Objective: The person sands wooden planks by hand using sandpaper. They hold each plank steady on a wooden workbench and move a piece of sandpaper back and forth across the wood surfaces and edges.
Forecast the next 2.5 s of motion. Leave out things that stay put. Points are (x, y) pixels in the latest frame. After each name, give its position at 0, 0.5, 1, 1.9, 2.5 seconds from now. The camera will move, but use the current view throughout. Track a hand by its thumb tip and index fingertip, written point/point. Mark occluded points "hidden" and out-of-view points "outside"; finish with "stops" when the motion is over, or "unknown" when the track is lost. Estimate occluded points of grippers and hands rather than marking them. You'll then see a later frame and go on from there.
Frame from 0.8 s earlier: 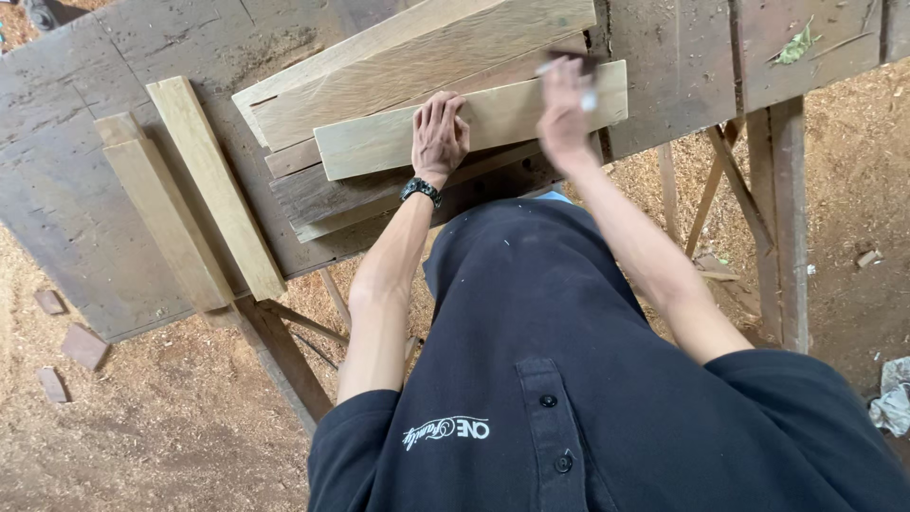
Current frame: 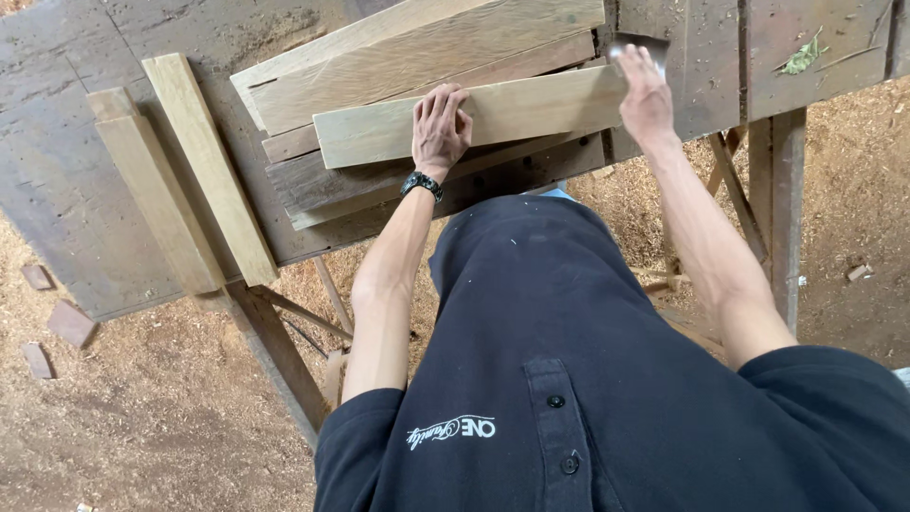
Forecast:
dark brown sandpaper piece: (640, 54) (617, 59) (623, 73) (618, 68) (547, 90)
right hand: (640, 85)/(617, 57) (611, 81)/(591, 62) (615, 94)/(600, 68) (609, 101)/(599, 63) (548, 124)/(530, 90)

